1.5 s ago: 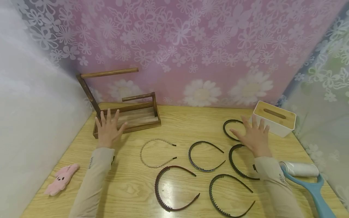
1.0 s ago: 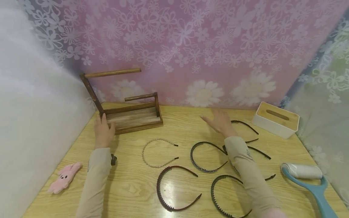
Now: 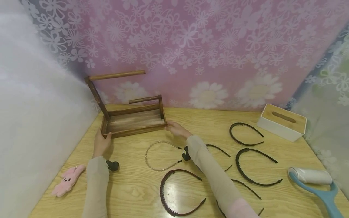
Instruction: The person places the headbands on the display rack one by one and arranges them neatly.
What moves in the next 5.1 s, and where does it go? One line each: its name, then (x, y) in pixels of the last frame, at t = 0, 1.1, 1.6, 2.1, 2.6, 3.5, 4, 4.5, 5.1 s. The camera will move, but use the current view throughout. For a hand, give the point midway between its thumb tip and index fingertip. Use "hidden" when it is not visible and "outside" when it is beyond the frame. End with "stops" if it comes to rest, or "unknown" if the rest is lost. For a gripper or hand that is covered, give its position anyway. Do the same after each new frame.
wooden display rack: (134, 121) (169, 123) (184, 127) (189, 128) stops
small black toothed headband: (231, 130) (231, 130) (231, 130) (231, 130) (231, 130) (230, 130) (231, 122) (235, 120) (235, 110)
left hand: (109, 130) (143, 129) (157, 131) (160, 131) stops
right hand: (169, 123) (204, 128) (221, 132) (227, 134) (230, 134) (239, 137) (237, 127) (242, 118) (240, 106)

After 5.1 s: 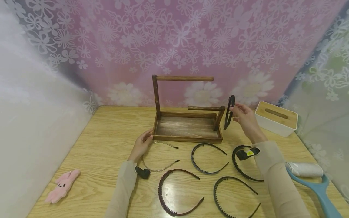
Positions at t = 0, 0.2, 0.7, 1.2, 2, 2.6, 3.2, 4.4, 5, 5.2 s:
small black toothed headband: (230, 108) (227, 103) (220, 83) (196, 83) (163, 86) (159, 85) stops
large black toothed headband: (234, 159) (234, 159) (234, 159) (234, 159) (234, 159) (234, 159) (234, 159) (234, 159) (227, 154) (227, 148)
right hand: (235, 104) (232, 98) (221, 80) (199, 82) (165, 86) (166, 97) (186, 126) (239, 166) (242, 168) (241, 162)

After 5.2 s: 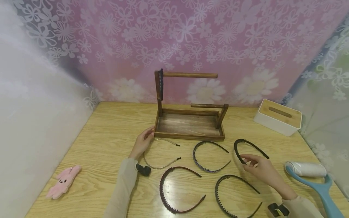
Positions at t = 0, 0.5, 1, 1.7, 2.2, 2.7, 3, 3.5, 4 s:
large black toothed headband: (236, 149) (242, 135) (243, 124) (241, 99) (228, 76) (195, 80) (181, 81) (170, 83) (167, 82)
right hand: (244, 161) (246, 138) (248, 120) (247, 94) (230, 72) (199, 74) (185, 77) (173, 79) (175, 92)

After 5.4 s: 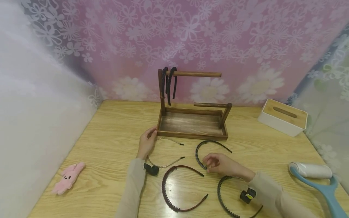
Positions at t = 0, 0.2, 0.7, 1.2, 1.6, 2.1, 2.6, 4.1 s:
blue patterned headband: (197, 154) (197, 154) (199, 151) (218, 143) (234, 138) (241, 122) (239, 98) (189, 80)
right hand: (208, 165) (209, 168) (211, 165) (223, 152) (237, 141) (241, 127) (239, 102) (192, 80)

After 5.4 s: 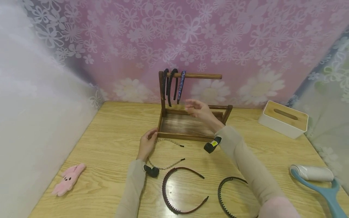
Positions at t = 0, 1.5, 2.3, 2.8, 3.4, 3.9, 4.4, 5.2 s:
thin gold headband: (149, 159) (149, 159) (154, 153) (168, 152) (183, 144) (207, 139) (222, 126) (242, 106)
right hand: (189, 104) (164, 167) (173, 166) (185, 168) (199, 161) (213, 148) (229, 142) (243, 120)

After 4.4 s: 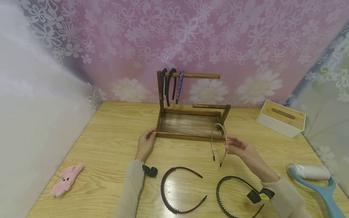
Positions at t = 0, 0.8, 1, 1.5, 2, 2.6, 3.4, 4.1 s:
thin gold headband: (220, 125) (240, 105) (238, 96) (230, 78) (214, 80) (193, 80) (189, 81) (189, 81)
right hand: (227, 141) (241, 119) (239, 113) (233, 99) (215, 93) (194, 93) (192, 95) (200, 111)

